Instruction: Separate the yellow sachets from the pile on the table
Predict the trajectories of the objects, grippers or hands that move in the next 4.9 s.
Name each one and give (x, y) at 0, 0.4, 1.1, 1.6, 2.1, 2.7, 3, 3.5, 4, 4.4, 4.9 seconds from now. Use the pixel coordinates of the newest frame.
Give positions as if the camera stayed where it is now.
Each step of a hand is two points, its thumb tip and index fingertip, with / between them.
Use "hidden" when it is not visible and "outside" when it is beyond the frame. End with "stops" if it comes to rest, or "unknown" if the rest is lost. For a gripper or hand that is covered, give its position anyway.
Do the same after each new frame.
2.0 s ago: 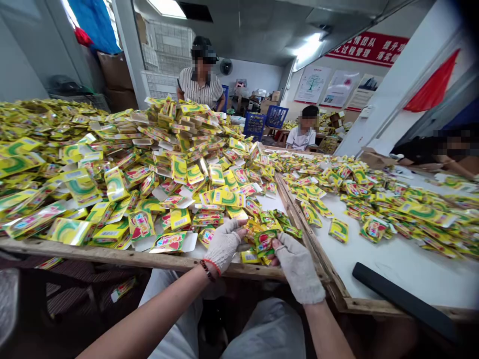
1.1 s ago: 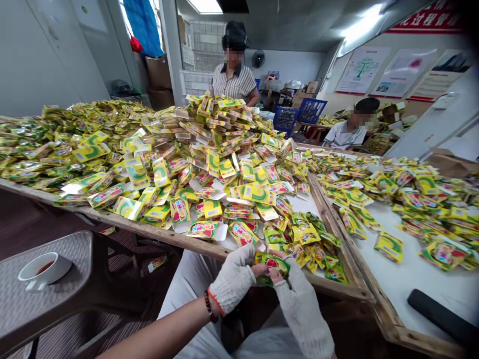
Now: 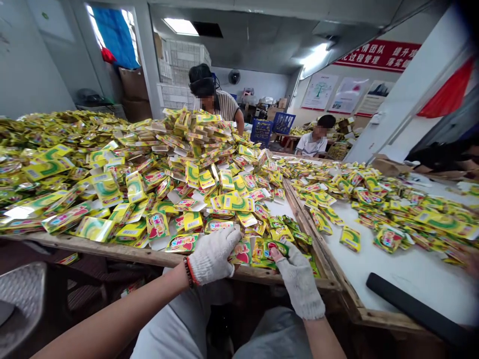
yellow-green sachet bunch: (275, 250) (264, 257) hidden hidden hidden hidden hidden hidden hidden hidden hidden
small yellow printed carton: (240, 252) (244, 262) (248, 264) (270, 244) hidden hidden hidden hidden hidden hidden hidden
yellow-green sachet bunch: hidden hidden hidden hidden hidden (256, 251) (261, 253) (271, 244) (263, 247) hidden hidden
small yellow printed carton: (219, 226) (219, 226) (219, 226) (219, 226) (219, 226) (219, 226) (219, 226) (230, 235) (245, 249) (250, 253) (246, 261)
left hand: (232, 264)/(242, 235) (233, 277)/(243, 251) (239, 281)/(247, 252) unknown
right hand: (273, 248)/(272, 243) (260, 254)/(261, 246) (253, 266)/(253, 281) (288, 244)/(287, 247) (284, 232)/(287, 237) (259, 249)/(259, 241) (263, 251)/(262, 246) (268, 242)/(267, 236) (263, 244)/(260, 239) (263, 251)/(260, 256) (254, 255)/(254, 262)

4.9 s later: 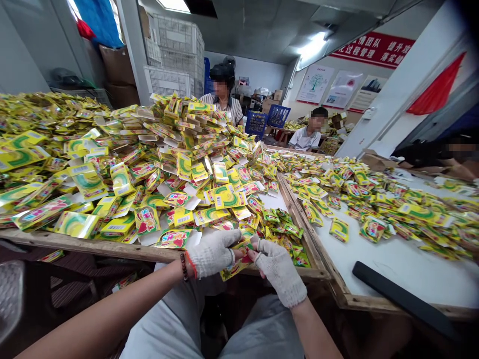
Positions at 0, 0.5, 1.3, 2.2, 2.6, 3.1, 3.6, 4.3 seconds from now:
yellow-green sachet bunch: hidden hidden (256, 237) (255, 243) (263, 239) (265, 244) (274, 239) (262, 243)
small yellow printed carton: (230, 199) (230, 199) (230, 199) (230, 199) (232, 200) (242, 237) (239, 239) (247, 248)
left hand: (245, 257)/(245, 246) (252, 230)/(257, 226) (251, 226)/(250, 225) (255, 247)/(253, 238) (226, 213)/(229, 195) (241, 236)/(244, 237) (234, 251)/(237, 225) (232, 259)/(243, 232)
right hand: (248, 250)/(248, 256) (298, 230)/(296, 221) (264, 232)/(262, 236) (257, 236)/(258, 229) (257, 237)/(259, 229) (260, 244)/(259, 231) (271, 237)/(266, 229) (261, 241)/(259, 234)

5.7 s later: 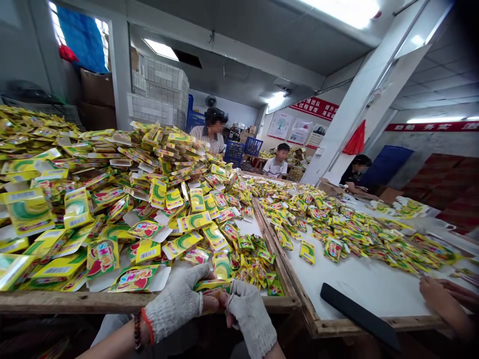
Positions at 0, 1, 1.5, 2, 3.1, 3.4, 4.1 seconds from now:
yellow-green sachet bunch: hidden hidden (249, 244) (264, 261) (234, 272) stops
left hand: (220, 301)/(215, 289) (217, 264)/(216, 265) (234, 258)/(237, 250) (238, 264)/(234, 266) (229, 271)/(224, 261) (230, 267)/(222, 272) (235, 276)/(230, 276)
right hand: (218, 290)/(227, 305) (278, 240)/(276, 233) unknown

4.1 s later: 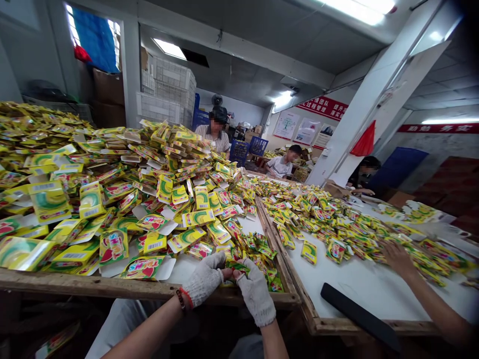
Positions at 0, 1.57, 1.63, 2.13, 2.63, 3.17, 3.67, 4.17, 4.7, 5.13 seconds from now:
small yellow printed carton: (198, 217) (218, 262) (218, 266) (214, 272) (221, 278) (225, 282) (220, 287) (291, 232) hidden hidden
left hand: (236, 270)/(231, 270) (224, 280)/(218, 242) (221, 283)/(218, 243) (209, 287)/(216, 259) (209, 301)/(220, 271) (205, 296)/(225, 265) unknown
right hand: (235, 269)/(235, 261) (245, 268)/(237, 257) (246, 268)/(238, 259) (245, 266)/(244, 261) (236, 268)/(234, 273) (236, 275)/(232, 281) (223, 290)/(225, 306) (291, 255)/(289, 253) (221, 271)/(213, 270) (221, 275)/(214, 272)

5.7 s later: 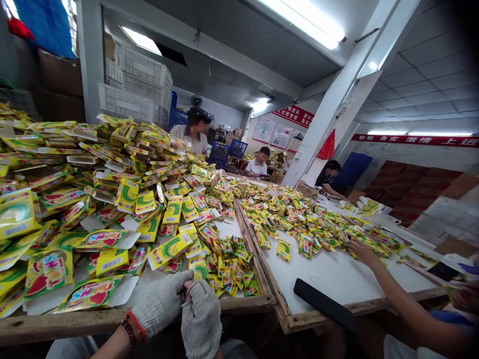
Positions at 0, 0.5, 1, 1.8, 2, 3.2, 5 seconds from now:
yellow-green sachet bunch: hidden hidden hidden (256, 257) (256, 259) (218, 268) (219, 281)
small yellow printed carton: (171, 249) (171, 249) (171, 249) (171, 249) (171, 249) (171, 249) (196, 259)
left hand: (185, 288)/(192, 287) (186, 289)/(191, 287) (213, 263)/(212, 266) (229, 254)/(226, 250) (241, 279)/(233, 270) (202, 262)/(195, 273) (194, 271)/(188, 238)
right hand: (191, 291)/(181, 283) (189, 297)/(181, 287) (252, 265)/(248, 259) (262, 253)/(260, 254) (263, 253)/(261, 253) (225, 264)/(224, 268) (223, 273)/(219, 262)

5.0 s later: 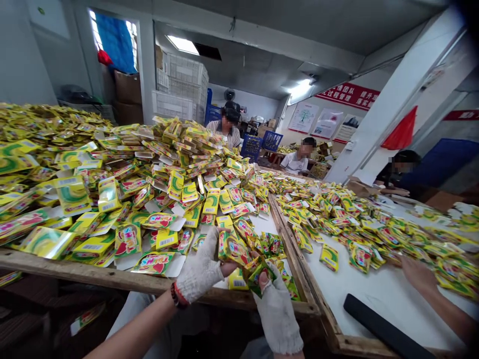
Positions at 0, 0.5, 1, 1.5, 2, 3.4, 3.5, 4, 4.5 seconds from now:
yellow-green sachet bunch: (258, 275) (266, 278) (301, 242) (271, 273) (260, 275) hidden hidden hidden hidden
small yellow printed carton: (236, 249) (238, 269) (243, 267) (241, 275) (243, 281) (243, 280) (243, 280) (313, 230) hidden
left hand: (236, 261)/(229, 228) (233, 286)/(236, 244) (233, 283)/(236, 255) (231, 290)/(239, 261) (230, 296)/(240, 264) (234, 295)/(242, 264) (239, 289)/(240, 259) (258, 265)/(255, 260) (282, 270)/(283, 268)
right hand: (263, 269)/(257, 256) (268, 271)/(263, 260) (299, 243)/(295, 239) (266, 268)/(267, 265) (259, 271)/(261, 266) (243, 284)/(249, 304) (249, 283)/(254, 303) (309, 259)/(306, 256) (294, 286)/(288, 280)

